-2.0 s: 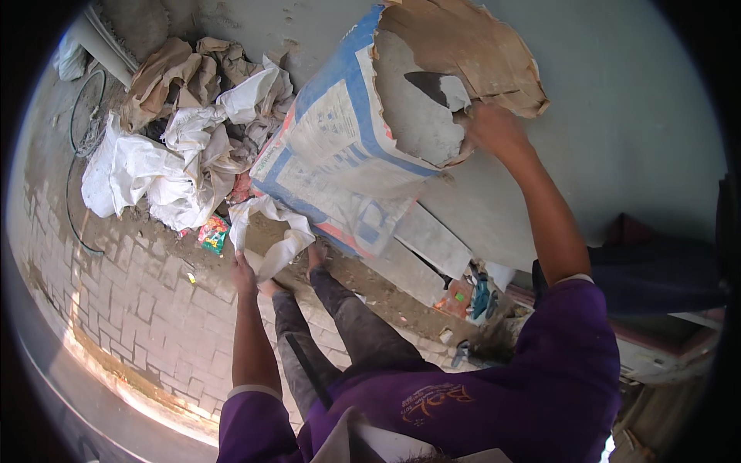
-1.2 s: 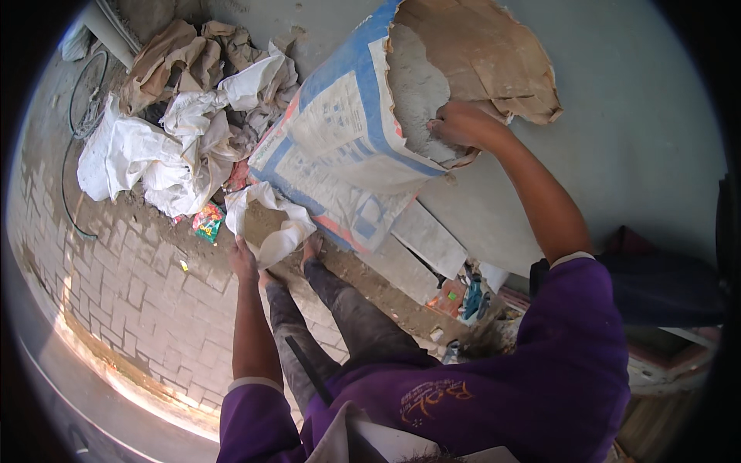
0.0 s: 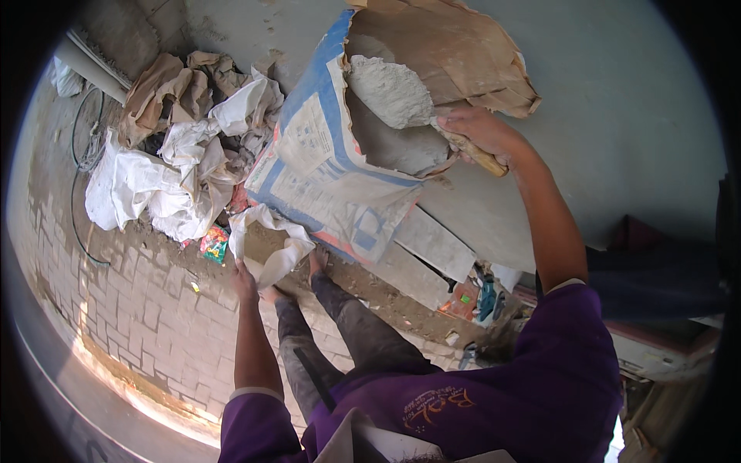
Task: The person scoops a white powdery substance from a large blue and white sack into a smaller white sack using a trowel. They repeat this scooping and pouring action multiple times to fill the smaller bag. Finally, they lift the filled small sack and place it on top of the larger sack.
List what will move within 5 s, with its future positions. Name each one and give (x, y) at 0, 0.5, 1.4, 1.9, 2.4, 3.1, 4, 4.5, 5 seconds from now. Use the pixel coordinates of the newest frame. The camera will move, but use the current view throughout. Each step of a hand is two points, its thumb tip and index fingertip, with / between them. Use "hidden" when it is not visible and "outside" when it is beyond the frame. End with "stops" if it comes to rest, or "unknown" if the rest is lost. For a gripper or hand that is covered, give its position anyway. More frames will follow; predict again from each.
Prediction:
metal trowel with wooden handle: (425, 113) (442, 126) (301, 238) (272, 235) (421, 197) (419, 90) (419, 80) (393, 128) (400, 139)
right hand: (437, 120)/(446, 136) (462, 134)/(469, 152) (331, 244)/(338, 243) (278, 257)/(281, 253) (468, 251)/(458, 220) (437, 121)/(450, 115) (437, 112)/(447, 108) (394, 121)/(405, 127) (383, 126)/(397, 139)

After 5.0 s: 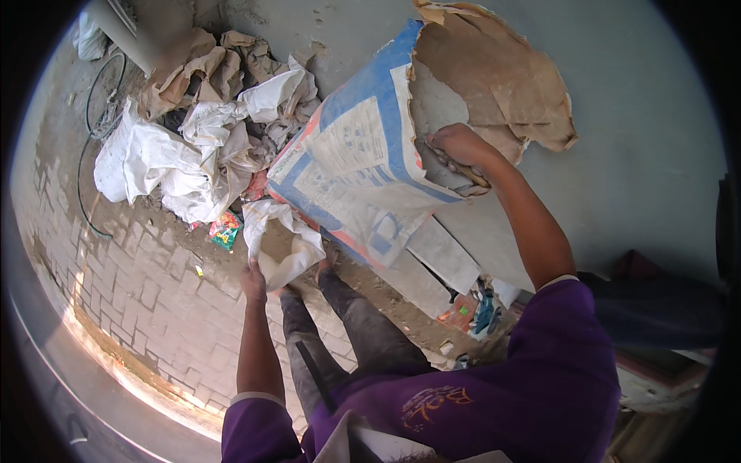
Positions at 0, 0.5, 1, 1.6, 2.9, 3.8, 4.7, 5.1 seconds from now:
metal trowel with wooden handle: (440, 153) (438, 138) (472, 123) (500, 152) (302, 237) (460, 117) (453, 154) (441, 153)
right hand: (425, 137)/(437, 153) (437, 131)/(444, 147) (488, 134)/(491, 151) (518, 170)/(520, 189) (304, 259)/(306, 252) (483, 145)/(486, 146) (449, 151)/(467, 158) (442, 153)/(453, 159)

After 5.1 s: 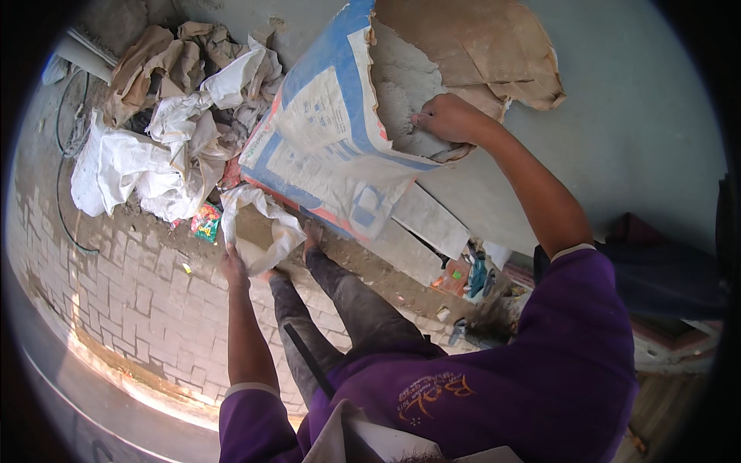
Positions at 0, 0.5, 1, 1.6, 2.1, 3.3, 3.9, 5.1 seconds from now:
metal trowel with wooden handle: (417, 119) (413, 118) (440, 99) (478, 113) (336, 221) (493, 110) (454, 114) (459, 122)
small white woven sack: (259, 229) (260, 228) (260, 227) (260, 229) (255, 230) (269, 217) (253, 232) (256, 228)
left hand: (229, 242)/(239, 247) (229, 239)/(237, 241) (227, 242)/(234, 244) (230, 241)/(236, 241) (228, 242)/(239, 248) (243, 227)/(250, 228) (224, 257)/(231, 259) (227, 247)/(233, 246)
right hand: (417, 119)/(431, 125) (425, 118)/(442, 130) (459, 105)/(475, 124) (508, 124)/(516, 149) (373, 225)/(381, 229) (514, 193)/(516, 165) (467, 125)/(480, 126) (459, 126)/(474, 131)

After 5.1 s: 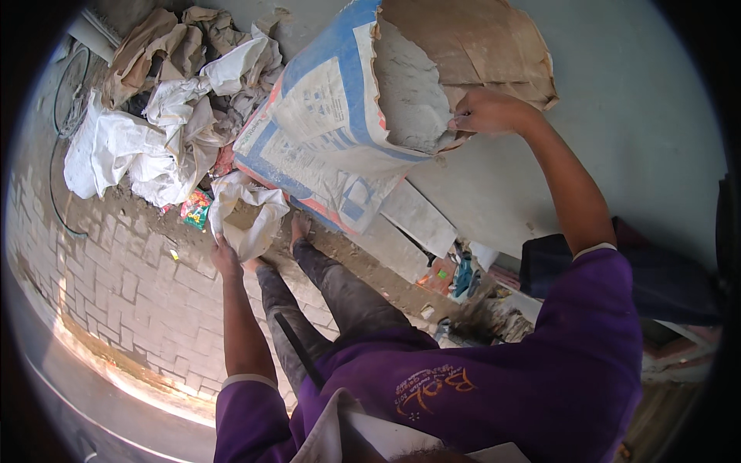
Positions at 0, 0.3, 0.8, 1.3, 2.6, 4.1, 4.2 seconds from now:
metal trowel with wooden handle: (454, 119) (427, 124) (423, 131) (436, 122) (470, 115) hidden hidden
right hand: (453, 123)/(468, 128) (430, 125)/(445, 125) (431, 130)/(442, 129) (450, 122)/(464, 132) (492, 123)/(493, 144) (283, 215)/(284, 212) (286, 213)/(288, 212)

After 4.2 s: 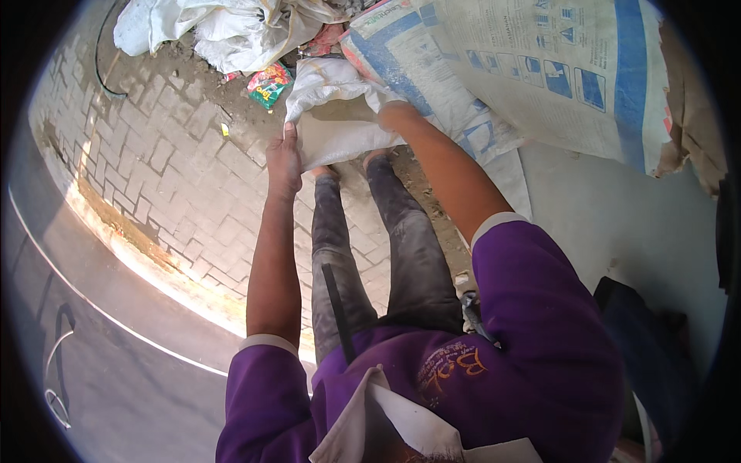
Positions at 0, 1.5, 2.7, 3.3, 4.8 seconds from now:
metal trowel with wooden handle: hidden (629, 59) (598, 89) (615, 74) (681, 147)
right hand: (385, 123)/(386, 121) (637, 96)/(633, 95) (605, 90)/(609, 109) (623, 85)/(623, 110) (692, 191)/(679, 206)

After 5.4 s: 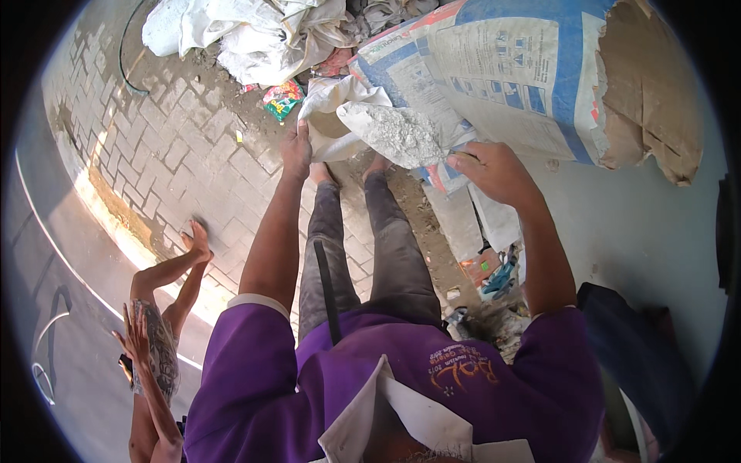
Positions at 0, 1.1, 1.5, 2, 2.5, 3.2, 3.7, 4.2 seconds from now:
metal trowel with wooden handle: (419, 144) (410, 137) (407, 135) (545, 178) (610, 75) (579, 99) (558, 115) (576, 85)
small white woven sack: (333, 118) (332, 112) (352, 118) (347, 123) stops
left hand: (301, 121)/(310, 122) (314, 126)/(311, 121) (314, 116)/(318, 117) (301, 124)/(304, 126) (305, 126)/(308, 129) (316, 129)/(314, 129) (310, 133)/(309, 136) (304, 132)/(309, 140)
right hand: (456, 163)/(463, 161) (351, 104)/(354, 102) (407, 161)/(411, 157) (562, 260)/(562, 223) (617, 116)/(616, 110) (568, 89)/(571, 100) (556, 90)/(551, 102) (584, 85)/(582, 104)

